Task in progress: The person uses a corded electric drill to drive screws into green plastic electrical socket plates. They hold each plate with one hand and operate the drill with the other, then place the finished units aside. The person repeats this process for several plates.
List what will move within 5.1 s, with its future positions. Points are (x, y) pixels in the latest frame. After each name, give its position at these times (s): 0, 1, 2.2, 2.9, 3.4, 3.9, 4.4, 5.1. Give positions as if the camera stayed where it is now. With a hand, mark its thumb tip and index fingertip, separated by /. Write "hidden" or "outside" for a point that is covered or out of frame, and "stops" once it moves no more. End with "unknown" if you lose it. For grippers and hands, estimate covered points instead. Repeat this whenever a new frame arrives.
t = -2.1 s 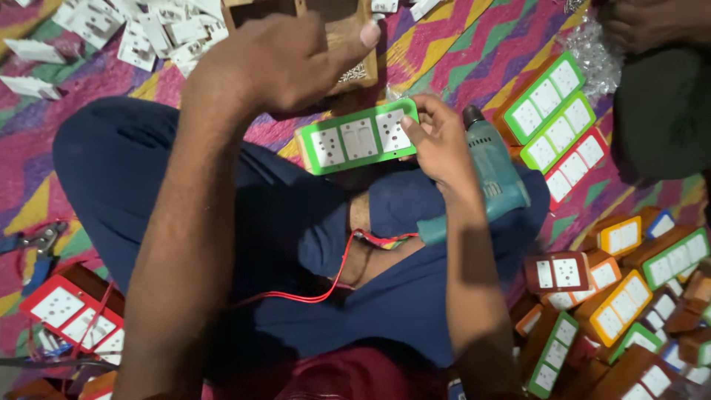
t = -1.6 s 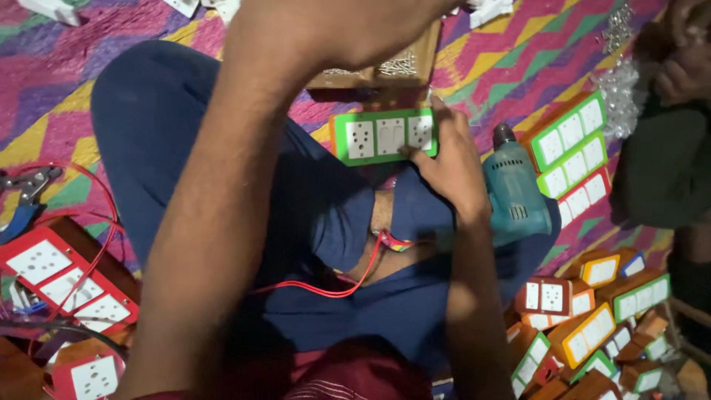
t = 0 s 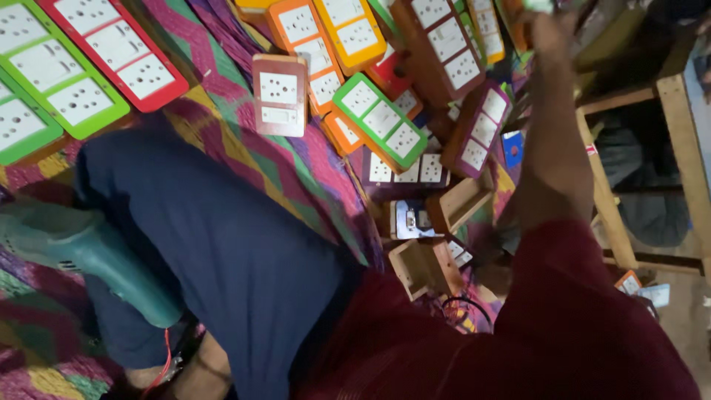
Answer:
teal corded electric drill: (83, 250) (83, 250) (83, 250) (83, 250) (115, 210) (90, 219) (124, 164) (129, 200)
green plastic socket plate: (16, 120) (16, 120) outside outside (47, 359) (48, 338) (42, 342) outside
shallow wooden socket housing: (24, 142) hidden outside outside hidden hidden hidden outside
left hand: (276, 313)/(278, 287) (153, 334)/(133, 311) outside outside (95, 285)/(42, 280) (84, 274)/outside (89, 276)/outside outside

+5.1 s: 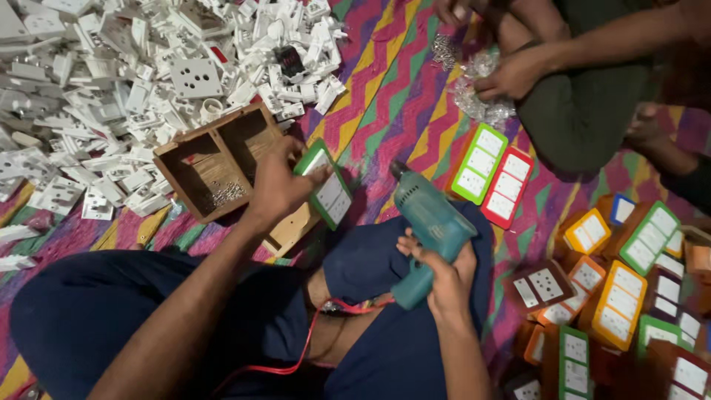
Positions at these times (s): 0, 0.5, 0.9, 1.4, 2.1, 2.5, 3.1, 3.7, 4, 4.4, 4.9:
teal corded electric drill: (433, 228) (422, 260) (419, 258) (422, 253) (437, 263) (444, 270) (432, 285) (413, 286) (412, 285) (404, 294) (400, 299)
green plastic socket plate: (325, 184) (331, 199) (332, 201) (333, 202) (338, 206) (338, 210) (337, 210) (332, 208) (332, 208) (333, 208) (327, 212)
left hand: (324, 174)/(306, 158) (327, 193)/(329, 171) (322, 177)/(330, 174) (326, 180)/(331, 176) (335, 184)/(338, 186) (335, 187)/(343, 194) (333, 188)/(338, 188) (324, 177)/(323, 183) (326, 183)/(325, 180) (323, 185)/(322, 183) (315, 176)/(308, 202)
right hand: (420, 249)/(431, 220) (427, 305)/(420, 259) (422, 303)/(416, 257) (428, 298)/(420, 254) (442, 303)/(433, 274) (449, 305)/(442, 288) (440, 330)/(432, 298) (425, 335)/(414, 314) (423, 333)/(412, 308) (406, 335)/(405, 306) (403, 340)/(410, 306)

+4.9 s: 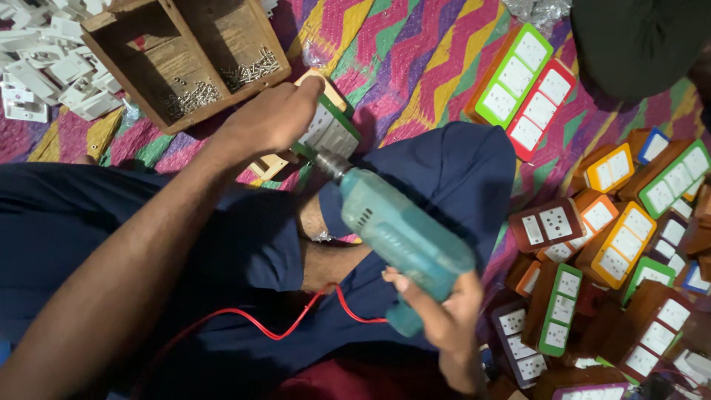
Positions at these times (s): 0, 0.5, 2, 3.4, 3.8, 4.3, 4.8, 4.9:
teal corded electric drill: (404, 236) (434, 209) (438, 214) (409, 225) (411, 226) (423, 223) (436, 207) (437, 208)
left hand: (312, 82)/(302, 116) (328, 64)/(340, 116) (324, 61)/(318, 109) (315, 66)/(305, 88) (312, 72)/(320, 96) (323, 78)/(337, 111) (330, 83)/(347, 116) (329, 84)/(348, 115)
right hand: (405, 278)/(416, 244) (440, 247)/(442, 219) (444, 252)/(440, 221) (413, 264)/(427, 231) (412, 264)/(427, 230) (436, 261)/(436, 228) (447, 244)/(442, 217) (446, 243)/(442, 217)

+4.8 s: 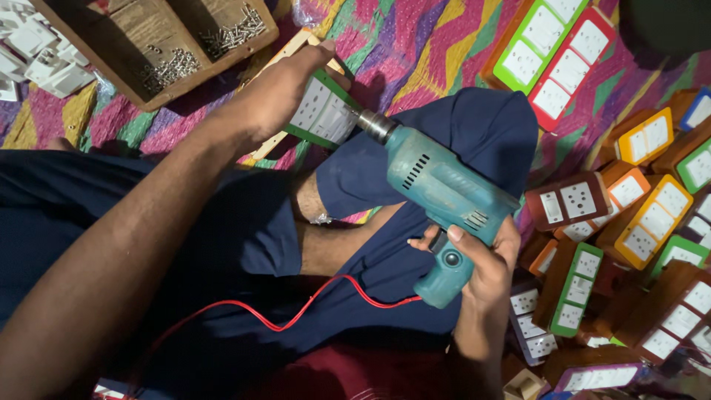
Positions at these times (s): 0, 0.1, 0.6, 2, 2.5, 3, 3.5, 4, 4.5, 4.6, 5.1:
teal corded electric drill: (447, 187) (447, 188) (444, 183) (445, 203) (439, 200) (442, 199) (422, 212) (418, 217) (423, 216) (424, 216) (449, 233)
green plastic socket plate: (320, 110) (320, 110) (316, 110) (320, 110) (320, 107) (320, 107) (318, 107) (320, 109) (321, 110) (318, 112) (282, 170)
left hand: (325, 48)/(348, 85) (324, 48)/(348, 84) (319, 49)/(344, 86) (325, 44)/(326, 60) (320, 44)/(339, 70) (319, 45)/(341, 78) (321, 47)/(342, 73) (324, 50)/(342, 77) (324, 57)/(340, 90) (323, 63)/(346, 82) (351, 145)/(345, 132)
right hand: (457, 227)/(453, 198) (456, 227)/(452, 197) (452, 217)/(444, 193) (457, 243)/(452, 208) (453, 240)/(445, 205) (454, 239)/(447, 206) (424, 251)/(435, 221) (418, 258)/(427, 233) (423, 255)/(426, 230) (427, 257)/(430, 228) (465, 280)/(462, 240)

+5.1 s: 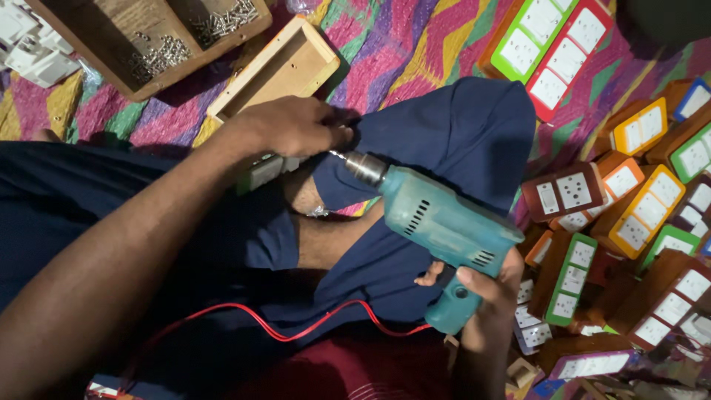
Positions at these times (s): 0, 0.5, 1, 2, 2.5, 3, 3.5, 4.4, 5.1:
teal corded electric drill: (447, 224) (483, 207) (461, 189) (453, 182) (448, 184) (435, 195) (422, 191) (399, 211) (395, 217)
green plastic socket plate: (278, 162) (306, 119) (333, 95) (332, 99) (327, 105) (316, 106) (314, 105) (314, 102) (319, 103)
left hand: (347, 136)/(341, 123) (341, 115)/(332, 95) (346, 39)/(346, 68) (341, 37)/(339, 72) (343, 45)/(343, 65) (317, 49)/(308, 68) (309, 49)/(295, 88) (308, 42)/(297, 76) (312, 67)/(294, 77)
right hand: (463, 271)/(460, 231) (497, 260)/(479, 223) (466, 242)/(468, 203) (456, 231)/(462, 200) (448, 231)/(459, 196) (442, 245)/(440, 212) (431, 243)/(434, 203) (393, 264)/(425, 212) (389, 272)/(429, 215)

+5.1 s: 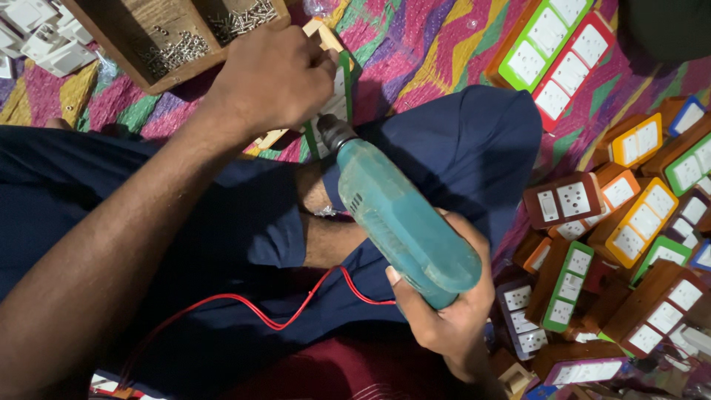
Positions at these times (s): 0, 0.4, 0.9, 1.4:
teal corded electric drill: (404, 218) (395, 226) (405, 224) (470, 180)
right hand: (396, 272)/(438, 217) (388, 276)/(429, 220) (399, 276)/(436, 218) (475, 211)/(479, 186)

